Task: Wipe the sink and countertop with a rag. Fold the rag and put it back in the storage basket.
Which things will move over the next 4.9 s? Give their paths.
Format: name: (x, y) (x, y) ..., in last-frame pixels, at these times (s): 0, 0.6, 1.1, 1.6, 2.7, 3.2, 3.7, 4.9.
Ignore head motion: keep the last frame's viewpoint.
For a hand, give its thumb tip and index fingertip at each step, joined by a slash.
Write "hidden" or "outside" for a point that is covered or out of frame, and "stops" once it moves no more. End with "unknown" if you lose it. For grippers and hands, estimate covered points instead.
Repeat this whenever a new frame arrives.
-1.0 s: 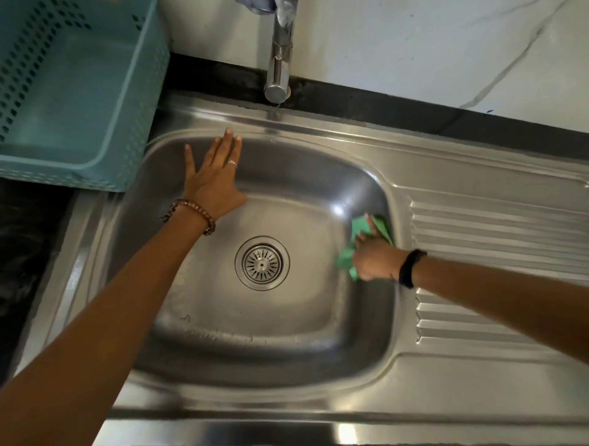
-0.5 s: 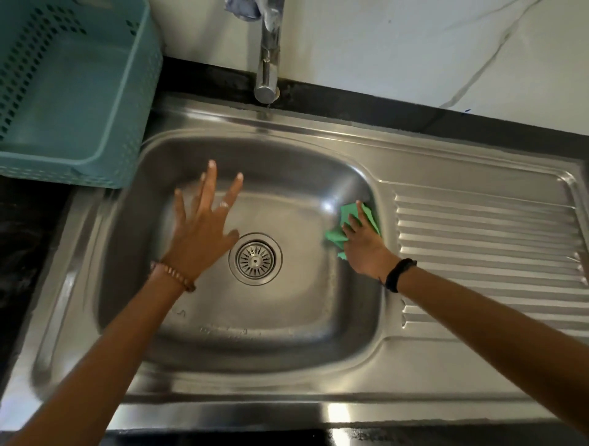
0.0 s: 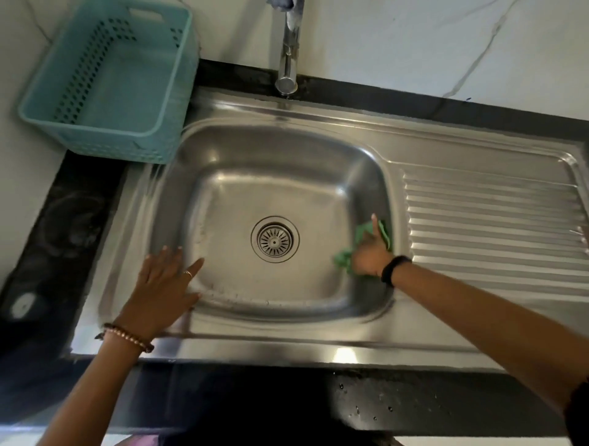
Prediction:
green rag: (364, 245) (314, 300) (177, 288) (224, 229) (255, 250) (255, 243) (255, 236) (227, 253)
left hand: (200, 287)/(200, 248) (177, 280)/(167, 241) (152, 246)/(145, 216) (142, 225)/(150, 206) (203, 211)/(219, 210) unknown
right hand: (358, 260)/(362, 243) (305, 308)/(322, 306) (183, 264)/(175, 270) (257, 210)/(224, 205) unknown

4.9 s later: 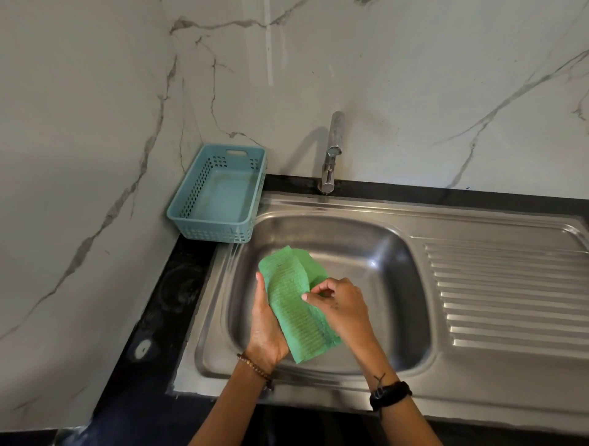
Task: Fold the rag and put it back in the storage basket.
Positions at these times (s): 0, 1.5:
green rag: (298, 303) (224, 157)
left hand: (261, 272)/(311, 275) (200, 163)/(210, 126)
right hand: (298, 294)/(306, 294) (238, 157)/(240, 124)

